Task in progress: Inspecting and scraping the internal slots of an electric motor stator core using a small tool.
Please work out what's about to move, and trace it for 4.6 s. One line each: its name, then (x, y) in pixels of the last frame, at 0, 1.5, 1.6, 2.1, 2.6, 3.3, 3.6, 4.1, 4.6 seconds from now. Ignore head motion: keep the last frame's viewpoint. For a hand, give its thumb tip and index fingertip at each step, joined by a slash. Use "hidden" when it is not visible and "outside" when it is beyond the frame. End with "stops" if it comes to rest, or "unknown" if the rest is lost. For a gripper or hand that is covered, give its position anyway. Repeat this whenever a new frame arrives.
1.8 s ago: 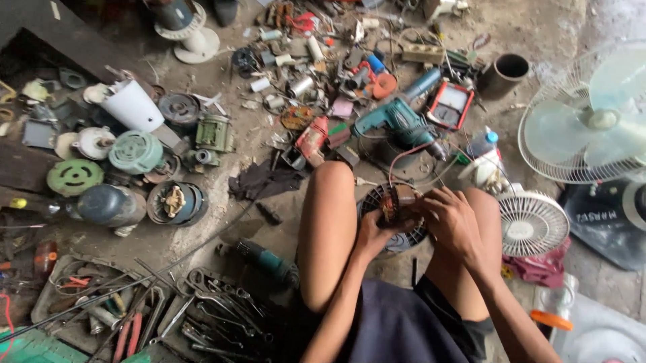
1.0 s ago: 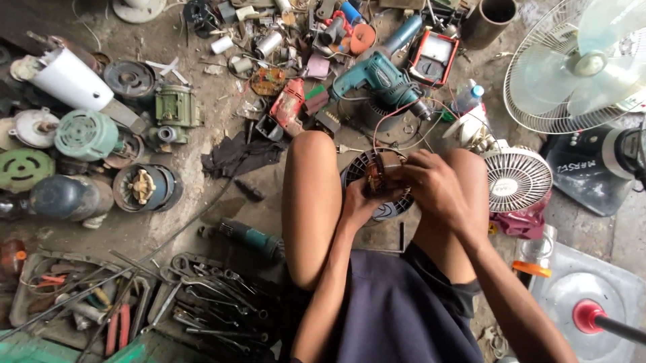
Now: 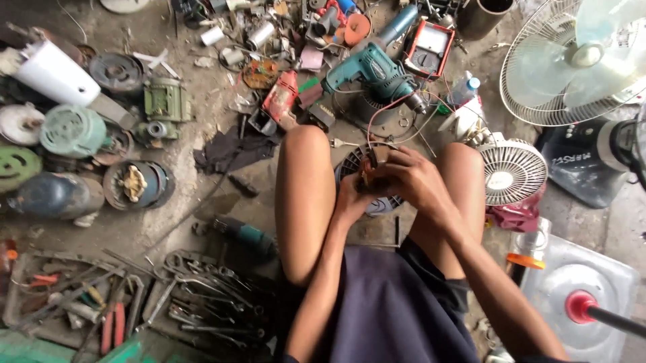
motor stator with copper windings: (378, 167) (373, 181) (369, 177) stops
left hand: (386, 192)/(380, 187) (385, 200)/(374, 203) (385, 197)/(375, 202) (386, 197)/(378, 194) (376, 203)/(373, 189) (378, 204)/(373, 191) stops
right hand: (384, 183)/(381, 180) (388, 195)/(384, 189) (383, 193)/(381, 188) (381, 188)/(369, 184) (391, 197)/(378, 177) (389, 196)/(370, 180) (383, 191)/(374, 175) stops

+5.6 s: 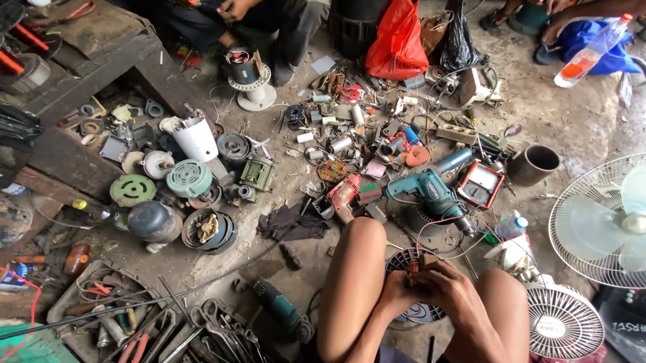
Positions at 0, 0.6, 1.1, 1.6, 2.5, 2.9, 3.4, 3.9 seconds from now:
right hand: (423, 297)/(417, 279) (426, 298)/(418, 278) (439, 292)/(427, 277) (435, 290)/(425, 276) (424, 292)/(415, 272) (415, 294)/(410, 276) (438, 290)/(426, 272) (439, 299)/(424, 276)

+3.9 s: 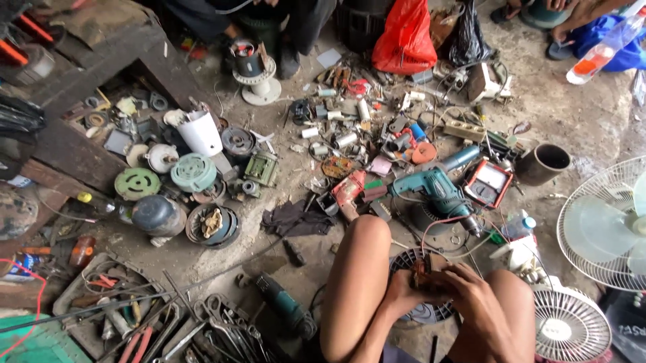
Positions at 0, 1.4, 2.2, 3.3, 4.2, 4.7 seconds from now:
right hand: (445, 299)/(431, 276) (436, 292)/(424, 274) (445, 291)/(429, 274) (431, 280)/(427, 276) (439, 278)/(431, 277) (449, 279)/(442, 278)

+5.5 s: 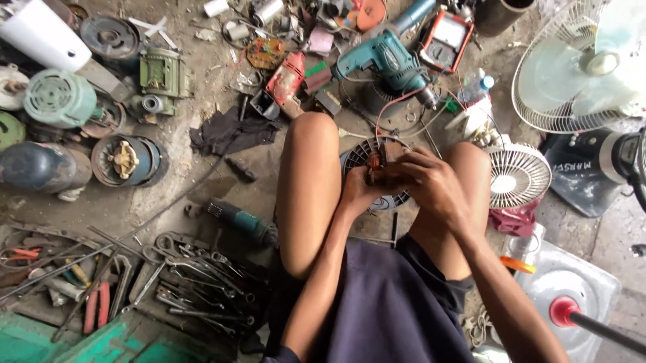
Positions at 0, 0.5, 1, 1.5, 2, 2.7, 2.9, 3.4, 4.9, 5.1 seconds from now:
motor stator with copper windings: (385, 163) (385, 162) (389, 165) (394, 167) (394, 169) (379, 163) (382, 176) (377, 179) (376, 185) (377, 187)
small flat brown scraping tool: (392, 171) (397, 171) (402, 171) (460, 154) (448, 177) (390, 169) (394, 184) (386, 185) (389, 187) (392, 190)
left hand: (401, 185)/(392, 179) (404, 188)/(392, 180) (406, 189)/(396, 181) (416, 185)/(389, 190) (417, 184)/(382, 193) (388, 194)/(387, 180) (395, 206)/(391, 191) (391, 206)/(386, 192) (388, 213)/(387, 194) (389, 214)/(386, 195)
right hand: (403, 174)/(394, 174) (401, 174)/(392, 173) (409, 180)/(403, 180) (457, 157)/(461, 152) (453, 167)/(447, 161) (407, 194)/(388, 174) (409, 201)/(397, 180) (405, 203)/(390, 181) (398, 199)/(386, 179) (404, 201)/(392, 183)

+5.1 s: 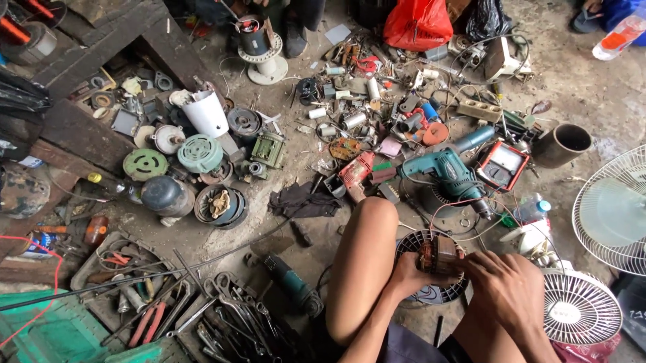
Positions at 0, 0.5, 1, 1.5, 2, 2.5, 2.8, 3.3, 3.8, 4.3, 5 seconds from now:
left hand: (451, 282)/(449, 266) (442, 280)/(437, 267) (445, 278)/(443, 265) (448, 282)/(444, 270) (447, 283)/(443, 269) (446, 287)/(441, 273) (447, 282)/(440, 267) (447, 281)/(439, 272) (446, 275)/(431, 270) (460, 277)/(447, 274) (456, 274)/(445, 270)
right hand: (466, 276)/(456, 257) (449, 276)/(436, 252) (455, 273)/(446, 255) (461, 279)/(448, 258) (456, 281)/(447, 257) (458, 279)/(447, 261) (459, 281)/(449, 258) (453, 276)/(442, 255) (449, 273)/(447, 258) (464, 267)/(459, 267) (457, 275)/(454, 262)

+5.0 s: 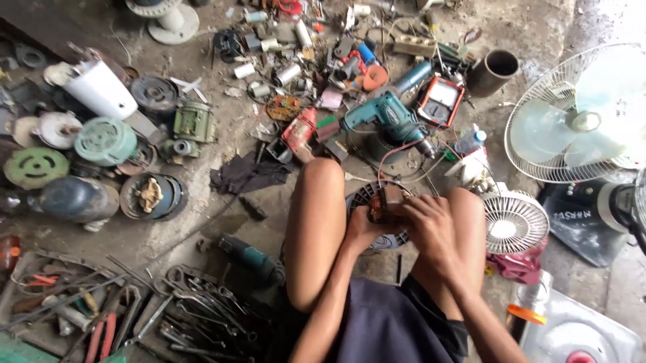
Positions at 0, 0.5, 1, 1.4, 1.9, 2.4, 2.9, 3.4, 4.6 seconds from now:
right hand: (402, 224)/(397, 213) (408, 214)/(402, 213) (400, 213)/(396, 212) (407, 219)/(401, 215) (398, 220)/(392, 214) (408, 217)/(402, 211) (408, 216)/(404, 215) (399, 211)/(396, 212) (386, 201)/(381, 204)

